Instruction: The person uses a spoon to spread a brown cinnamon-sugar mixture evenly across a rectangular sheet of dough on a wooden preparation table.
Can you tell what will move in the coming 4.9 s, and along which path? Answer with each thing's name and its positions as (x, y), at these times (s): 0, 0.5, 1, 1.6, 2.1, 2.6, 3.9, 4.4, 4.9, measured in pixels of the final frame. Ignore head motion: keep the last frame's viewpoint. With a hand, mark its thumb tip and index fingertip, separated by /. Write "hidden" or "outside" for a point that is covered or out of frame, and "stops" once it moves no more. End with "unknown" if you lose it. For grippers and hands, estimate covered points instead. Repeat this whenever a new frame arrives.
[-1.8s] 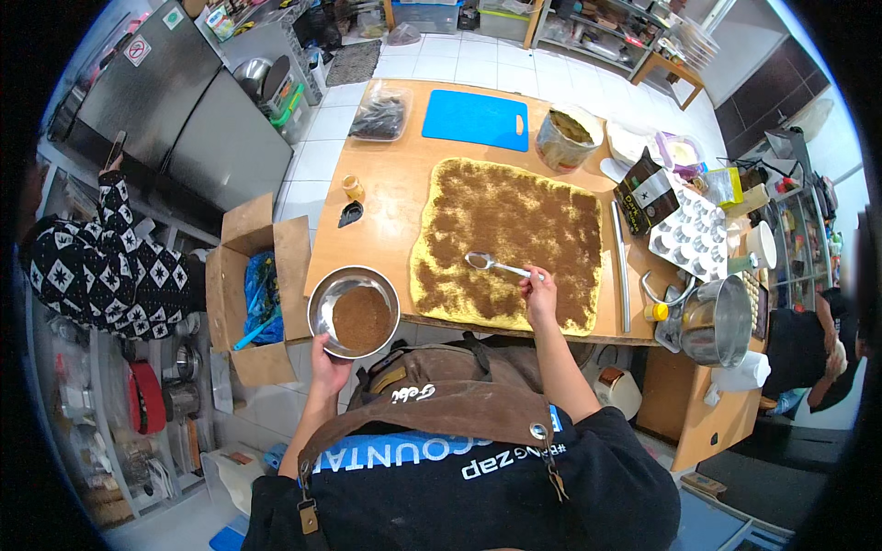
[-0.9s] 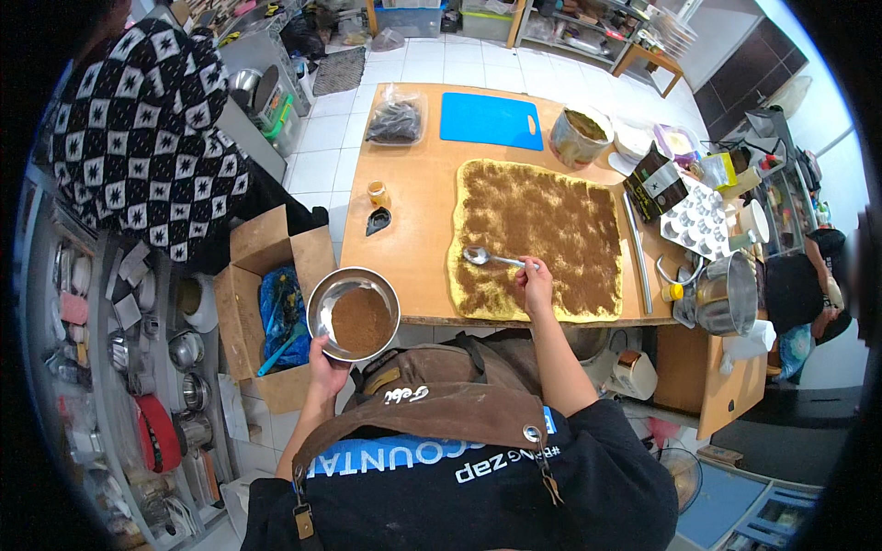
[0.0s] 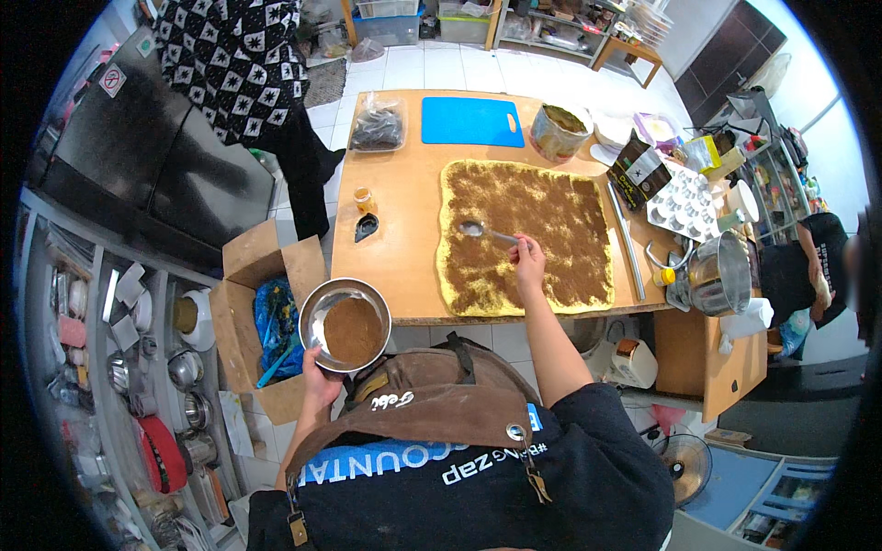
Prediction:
steel bowl of cinnamon sugar: (345, 325) (353, 320) (381, 317) (433, 290) (447, 281) (386, 324) (387, 332) (394, 328) (404, 321)
metal spoon: (492, 234) (496, 228) (476, 241) (495, 265) (506, 263) (487, 239) (484, 283) (509, 268) (495, 275)
left hand: (317, 348)/(331, 333) (325, 345)/(339, 329) (353, 341)/(364, 325) (413, 317)/(401, 299) (425, 303)/(419, 291) (374, 350)/(372, 342) (371, 360)/(375, 347) (380, 357)/(382, 343) (388, 350)/(389, 334)
right hand: (523, 238)/(516, 236) (525, 231)/(517, 229) (506, 233)/(500, 235) (533, 251)/(523, 253) (536, 250)/(527, 254) (514, 226)/(506, 230) (509, 261)/(502, 265) (537, 253)/(530, 255) (521, 257)/(515, 260)

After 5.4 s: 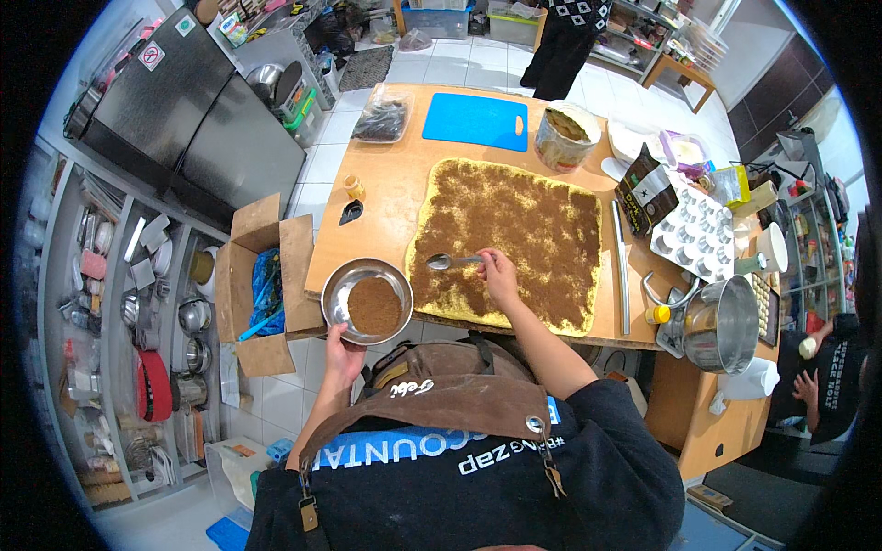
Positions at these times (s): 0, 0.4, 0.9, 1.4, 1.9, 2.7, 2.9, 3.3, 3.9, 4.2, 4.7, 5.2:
steel bowl of cinnamon sugar: (367, 302) (386, 298) (421, 279) (377, 291) (368, 295) (372, 297) (373, 296) (371, 299) (374, 297) (402, 289) (427, 276) (370, 277)
metal spoon: (459, 260) (479, 259) (476, 284) (505, 269) (467, 272) (467, 275) (462, 269) (462, 291) (482, 284) (461, 277) (487, 283) (497, 304)
left hand: (343, 325)/(351, 311) (363, 318)/(365, 302) (392, 299)/(394, 285) (355, 313)/(356, 302) (348, 318)/(348, 309) (351, 321)/(351, 310) (351, 320)/(351, 309) (350, 322)/(351, 311) (353, 320)/(353, 309) (378, 312)/(368, 291) (399, 295)/(397, 279) (344, 293)/(349, 282)
right hand: (481, 257)/(476, 258) (518, 260)/(510, 259) (512, 275)/(502, 277) (536, 268)/(528, 269) (495, 264)/(489, 267) (493, 263)/(487, 265) (488, 263)/(482, 265) (488, 279)/(481, 281) (511, 276)/(504, 276) (505, 272)/(496, 272) (522, 280)/(513, 281) (526, 308)/(519, 306)

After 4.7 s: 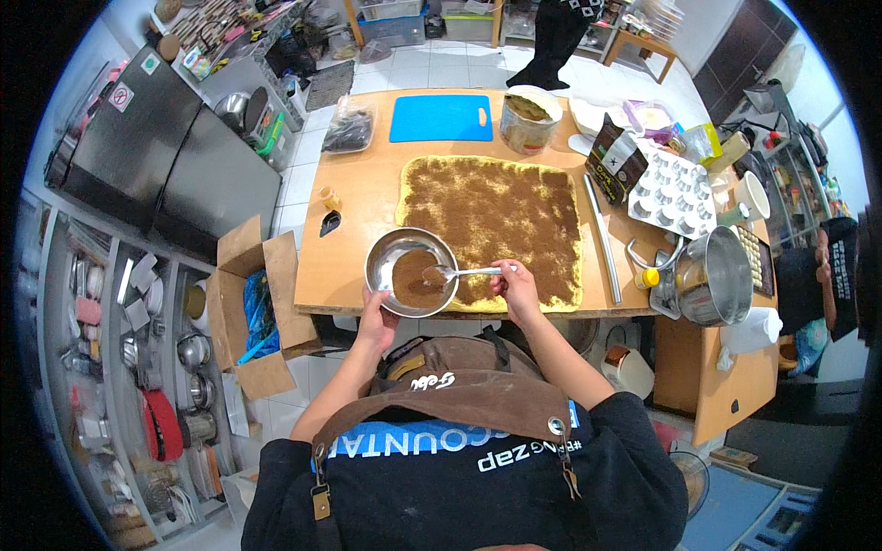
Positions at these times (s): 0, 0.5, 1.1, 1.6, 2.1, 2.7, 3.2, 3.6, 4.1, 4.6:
steel bowl of cinnamon sugar: (411, 273) (356, 282) (354, 272) (357, 271) (354, 272) (354, 271) (354, 273) (358, 273) (358, 275) (375, 273)
metal spoon: (470, 271) (485, 292) (495, 307) (487, 307) (486, 296) (514, 292) (505, 285) (511, 291) (529, 284) (512, 276)
left hand: (386, 295)/(382, 280) (332, 301)/(337, 290) (326, 288)/(332, 279) (329, 285)/(337, 277) (326, 286)/(334, 277) (326, 285)/(336, 277) (326, 287)/(334, 276) (330, 287)/(338, 278) (331, 288)/(341, 280) (345, 287)/(353, 279)
right hand: (505, 263)/(496, 266) (514, 291)/(506, 291) (524, 315)/(517, 314) (513, 314)/(507, 311) (512, 303)/(505, 301) (539, 306)/(532, 303) (536, 295)/(530, 293) (539, 301)/(533, 299) (551, 299)/(545, 295) (536, 294)/(530, 289)

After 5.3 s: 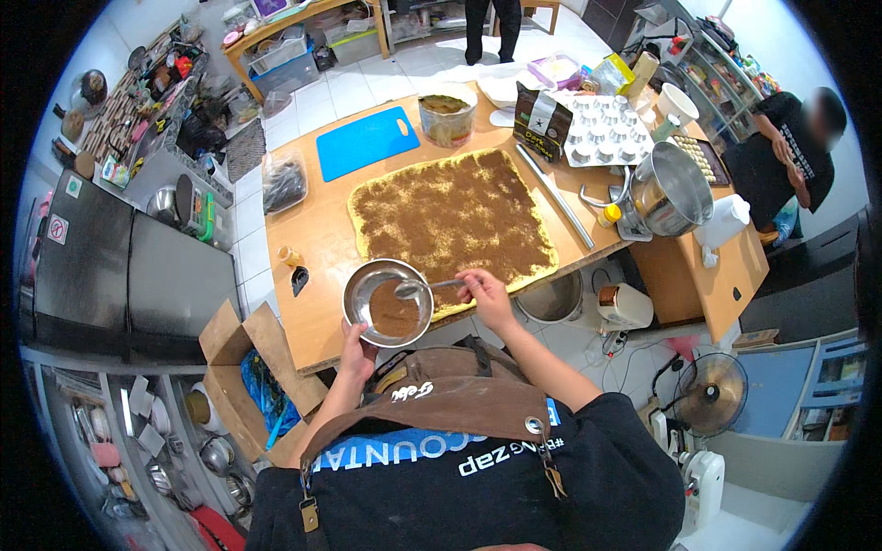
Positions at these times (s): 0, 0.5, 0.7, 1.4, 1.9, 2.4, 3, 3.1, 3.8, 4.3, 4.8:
steel bowl of cinnamon sugar: (389, 303) (401, 287) (383, 298) (344, 366) (340, 377) (336, 385) (333, 389) (333, 388) (335, 385) (336, 383) (340, 379)
metal spoon: (431, 285) (448, 269) (473, 214) (466, 181) (462, 171) (449, 170) (445, 174) (441, 178) (419, 196) (417, 206) (417, 193)
left hand: (365, 326)/(360, 313) (376, 313)/(381, 303) (364, 327)/(368, 316) (338, 395)/(337, 380) (337, 409)/(334, 394) (334, 416)/(331, 403) (332, 419)/(330, 407) (332, 418)/(330, 406) (333, 416)/(329, 404) stops
right hand: (476, 274)/(467, 273) (482, 254)/(473, 258) (503, 208)/(496, 208) (492, 177)/(487, 178) (484, 166)/(480, 168) (468, 164)/(465, 166) (466, 167)/(462, 169) (464, 171)/(460, 174) (442, 184)/(437, 187) (440, 193)/(436, 195) (440, 186)/(433, 188)

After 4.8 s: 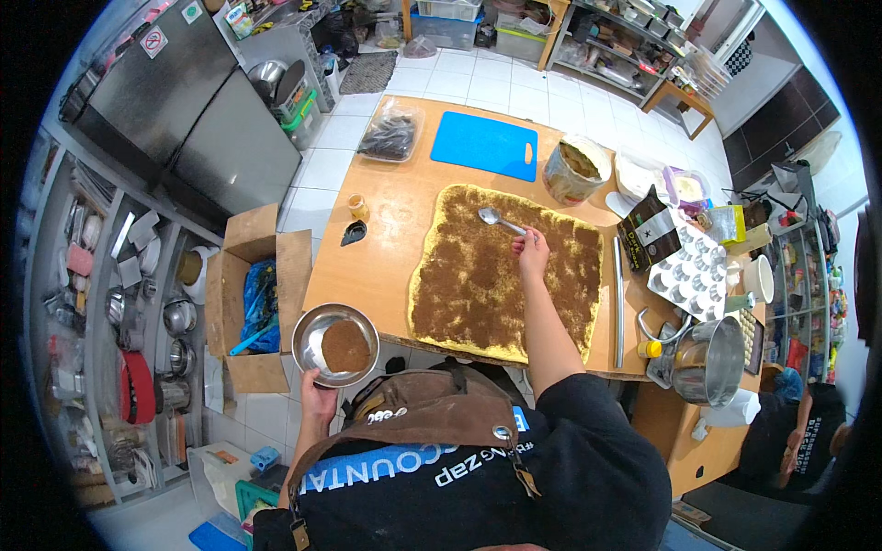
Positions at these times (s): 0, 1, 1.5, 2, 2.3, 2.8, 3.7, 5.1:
steel bowl of cinnamon sugar: (336, 346) (399, 323) (438, 316) (401, 327) (389, 331) (383, 330) (372, 332) (362, 338)
metal spoon: (504, 223) (437, 319) (536, 299) (601, 283) (594, 287) (591, 262) (592, 248) (584, 243)
left hand: (316, 372)/(318, 356) (371, 347)/(369, 326) (407, 334)/(411, 319) (374, 349)/(376, 331) (363, 352)/(370, 335) (360, 353)/(363, 335) (349, 356)/(356, 340) (342, 363)/(349, 345)
right hand: (528, 231)/(521, 229) (474, 312)/(465, 311) (572, 307)/(563, 305) (614, 296)/(610, 292) (615, 303)/(610, 299) (610, 277)/(605, 274) (610, 261)/(605, 257) (600, 257)/(597, 252)

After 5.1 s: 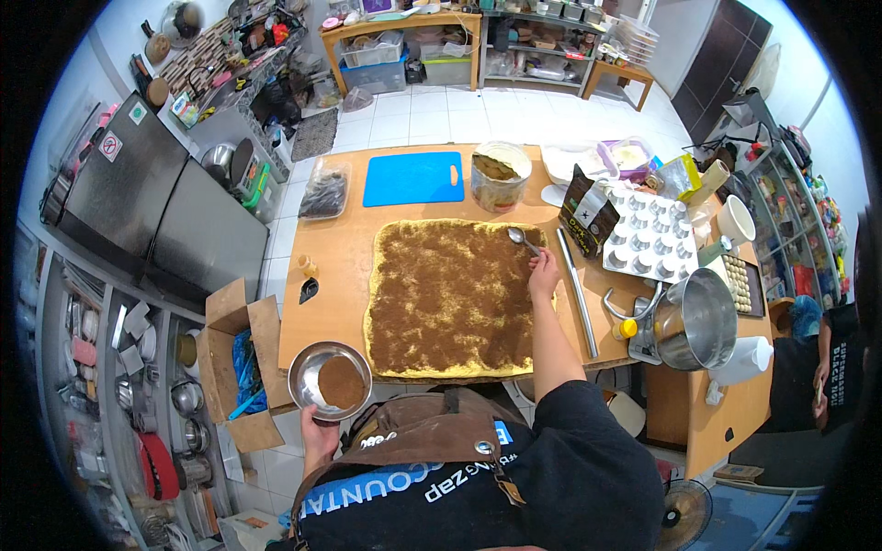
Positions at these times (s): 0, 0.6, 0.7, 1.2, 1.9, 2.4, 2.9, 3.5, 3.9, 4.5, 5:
steel bowl of cinnamon sugar: (329, 382) (346, 372) (351, 370) (353, 358) (344, 333) (406, 330) (405, 324) (396, 324) stops
metal spoon: (526, 244) (549, 257) (535, 264) (522, 296) (526, 328) (426, 360) (547, 375) (567, 373) (563, 363) (570, 345) (573, 334)
left hand: (314, 407)/(320, 390) (326, 397)/(334, 380) (328, 393)/(337, 377) (327, 378)/(337, 364) (318, 349)/(324, 337) (370, 334)/(383, 328) (374, 330)/(385, 324) (365, 332)/(375, 329) stops
right hand: (546, 252)/(543, 249) (565, 269)/(561, 265) (555, 278)/(549, 273) (545, 310)/(540, 305) (554, 348)/(548, 343) (459, 371)/(451, 367) (566, 398)/(562, 390) (582, 396)/(580, 388) (581, 382)/(578, 375) (588, 367)/(584, 360) (591, 352)/(587, 347)

